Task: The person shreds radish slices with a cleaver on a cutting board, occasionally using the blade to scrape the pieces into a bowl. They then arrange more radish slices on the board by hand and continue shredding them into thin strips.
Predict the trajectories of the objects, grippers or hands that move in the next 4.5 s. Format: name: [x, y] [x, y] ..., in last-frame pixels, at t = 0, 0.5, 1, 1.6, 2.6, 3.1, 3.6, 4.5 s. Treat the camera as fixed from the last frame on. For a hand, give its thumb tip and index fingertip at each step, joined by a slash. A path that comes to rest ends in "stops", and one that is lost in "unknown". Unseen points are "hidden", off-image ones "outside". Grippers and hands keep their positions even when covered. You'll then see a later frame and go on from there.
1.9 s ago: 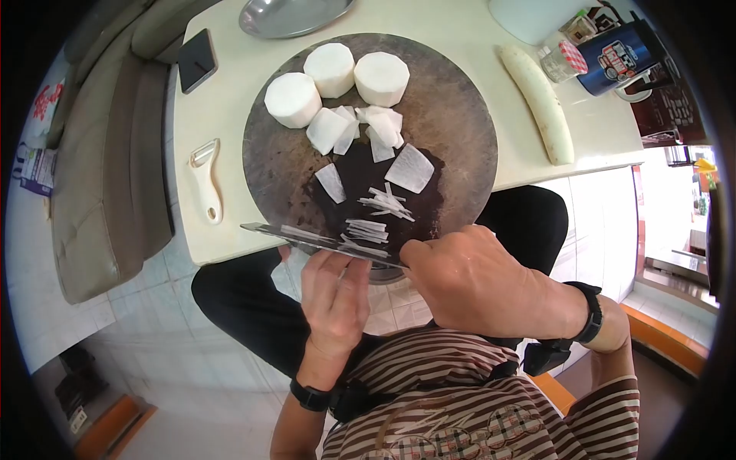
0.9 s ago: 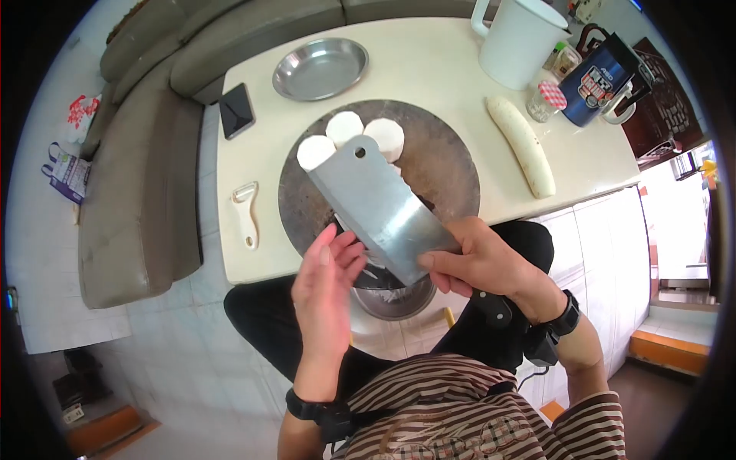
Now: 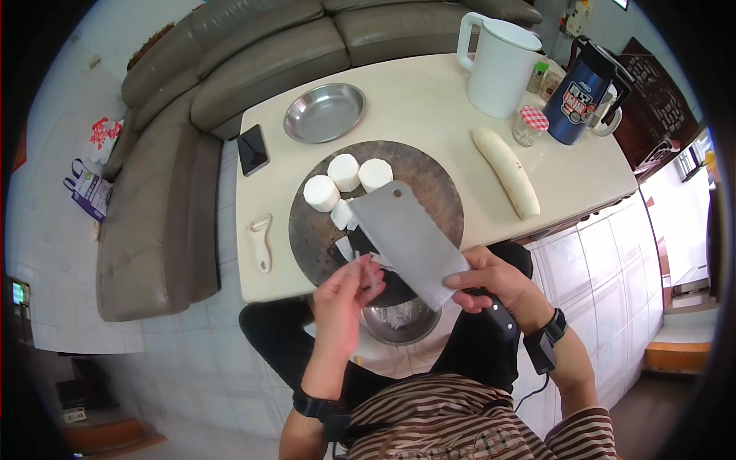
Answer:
steel cleaver with black handle: [412, 244] [446, 224] [449, 226] [456, 224] [459, 228] stops
bunch of thin radish strips: [377, 262] [385, 267] [392, 288] [418, 308] stops
left hand: [358, 266]/[371, 258] [375, 268]/[387, 247] [382, 295]/[392, 283] [370, 301]/[379, 288] [397, 319]/[405, 312] [405, 321]/[406, 314] [398, 318]/[396, 306] [355, 270]/[349, 248]
right hand: [450, 281]/[453, 293] [475, 257]/[477, 266] [475, 256]/[480, 268] [480, 256]/[481, 264] [483, 261]/[481, 266] [487, 262]/[481, 263] [487, 263]/[474, 254] [486, 265]/[478, 264]

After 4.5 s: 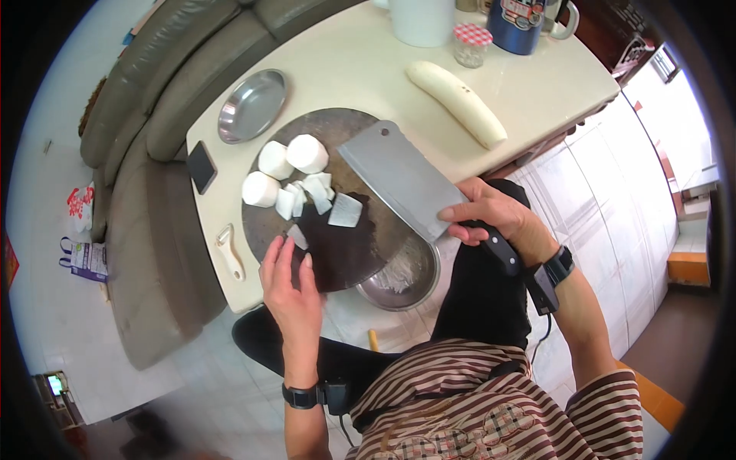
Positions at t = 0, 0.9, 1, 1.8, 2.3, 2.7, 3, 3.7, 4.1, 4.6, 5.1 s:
steel cleaver with black handle: [405, 182] [339, 260] [343, 268] [314, 266] [324, 272] [324, 276] [311, 271] [309, 270] [322, 277] [322, 279] [313, 270]
left hand: [305, 259]/[291, 240] [348, 287]/[338, 273] [345, 290]/[342, 275] [344, 292]/[344, 275] [346, 294]/[345, 280] [346, 293]/[346, 279] [348, 294]/[346, 280] [345, 297]/[344, 281] [345, 300]/[345, 286] [345, 299]/[345, 288] [346, 293]/[341, 282]
right hand: [446, 217]/[437, 217] [416, 291]/[407, 276] [417, 295]/[410, 278] [384, 282]/[378, 271] [395, 287]/[389, 273] [400, 293]/[393, 281] [384, 287]/[376, 275] [381, 282]/[374, 274] [393, 288]/[387, 277] [396, 287]/[393, 280] [394, 280]/[385, 273]

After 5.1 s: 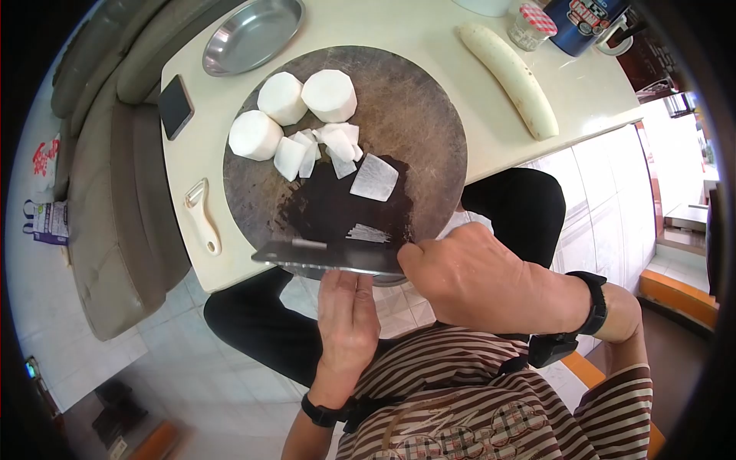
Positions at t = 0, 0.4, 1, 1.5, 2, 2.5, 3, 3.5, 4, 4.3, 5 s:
steel cleaver with black handle: [333, 258] [340, 266] [394, 229] [437, 224] [503, 171] [503, 167] [505, 169] [509, 165] [510, 164] [501, 166] [382, 240]
wide square radish slice: [374, 177] [374, 177] [374, 177] [374, 177] [374, 177] [374, 177] [374, 177] [374, 177] [378, 175] [380, 173] [346, 254]
small bunch of thin radish strips: [368, 235] [368, 235] [368, 235] [368, 235] [372, 241] [398, 268] [410, 261] [410, 261] [410, 261] [410, 261] hidden
left hand: [364, 284]/[361, 270] [358, 289]/[363, 275] [304, 266]/[309, 229] [337, 265]/[356, 240] [366, 260]/[379, 225] [395, 289]/[400, 271] [403, 282]/[402, 271] [388, 210]/[367, 180] [383, 202]/[378, 178] [385, 208]/[389, 178] [358, 280]/[361, 262]
right hand: [441, 279]/[436, 272] [443, 282]/[435, 273] [468, 280]/[483, 290] [493, 279]/[507, 297] [539, 216]/[550, 236] [538, 215]/[535, 222] [541, 216]/[538, 226] [542, 216]/[538, 227] [543, 213]/[553, 231] [537, 216]/[545, 232] [478, 276]/[479, 267]

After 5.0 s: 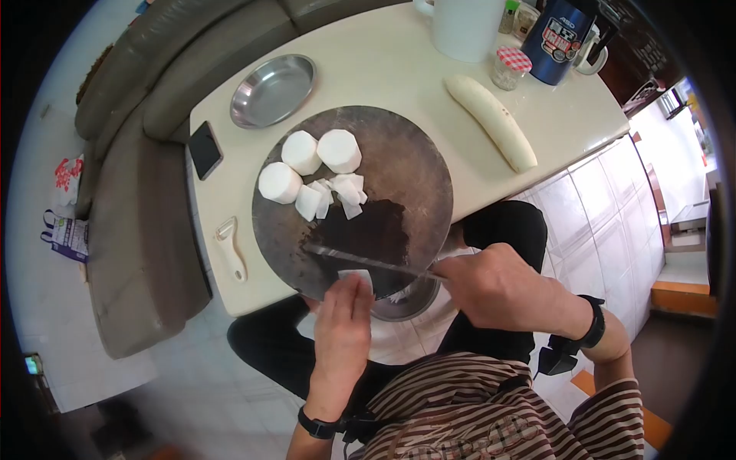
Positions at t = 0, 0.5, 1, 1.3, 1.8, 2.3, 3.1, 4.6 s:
steel cleaver with black handle: [379, 264] [355, 285] [318, 285] [336, 290] [325, 290] [314, 282] [331, 297] [332, 296]
left hand: [364, 302]/[365, 286] [361, 313]/[362, 296] [363, 319]/[363, 297] [364, 324]/[363, 303] [367, 322]/[364, 302] [366, 324]/[364, 302] [369, 324]/[367, 304] [376, 329]/[368, 307]
right hand: [460, 291]/[458, 282] [438, 295]/[432, 281] [399, 294]/[397, 284] [420, 300]/[411, 282] [409, 297]/[405, 285] [393, 290]/[385, 279] [411, 297]/[398, 290] [404, 299]/[391, 293]

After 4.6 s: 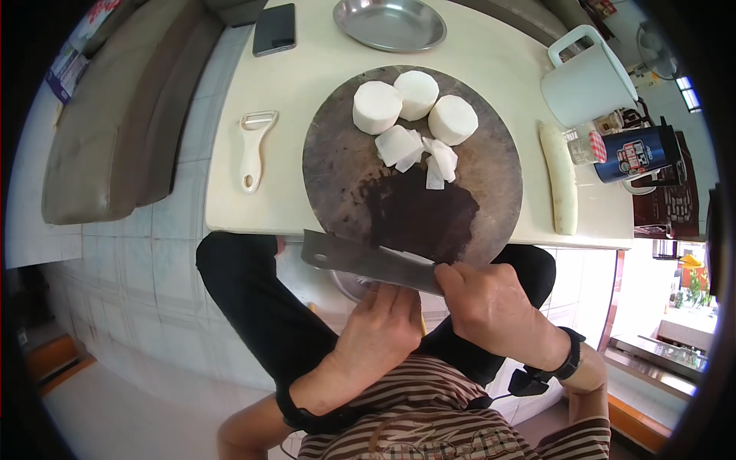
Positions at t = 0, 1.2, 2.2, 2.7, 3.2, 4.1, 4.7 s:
steel cleaver with black handle: [375, 262] [367, 259] [372, 267] [371, 272] [375, 274] [399, 239] [393, 261]
left hand: [402, 317]/[406, 290] [399, 319]/[404, 291] [399, 318]/[407, 288] [402, 317]/[402, 296] [394, 320]/[403, 293] [393, 286]/[410, 260] [396, 296]/[405, 282]
right hand: [457, 298]/[454, 288] [453, 296]/[449, 285] [456, 300]/[453, 290] [456, 305]/[452, 295] [462, 308]/[460, 298] [468, 277]/[472, 272] [468, 293]/[471, 284]

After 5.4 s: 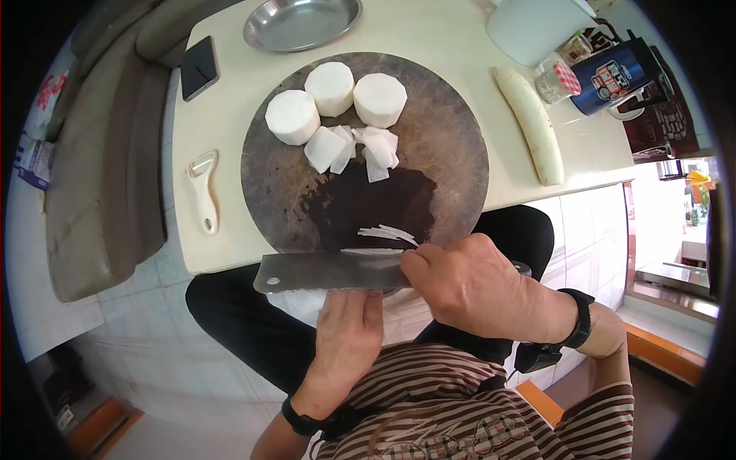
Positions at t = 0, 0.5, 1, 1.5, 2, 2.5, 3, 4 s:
steel cleaver with black handle: [337, 271] [333, 274] [327, 266] [319, 268] [331, 277] [336, 279] stops
left hand: [366, 300]/[370, 285] [366, 299]/[367, 287] [364, 297]/[369, 280] [358, 306]/[369, 280] [361, 307]/[368, 285] [365, 307]/[366, 287] [356, 311]/[369, 283] [363, 311]/[370, 281]
right hand: [435, 282]/[430, 273] [433, 284]/[425, 277] [425, 280]/[420, 272] [415, 283]/[411, 273] [424, 289]/[421, 278] [429, 283]/[426, 276] [431, 282]/[428, 272] [435, 271]/[433, 267]

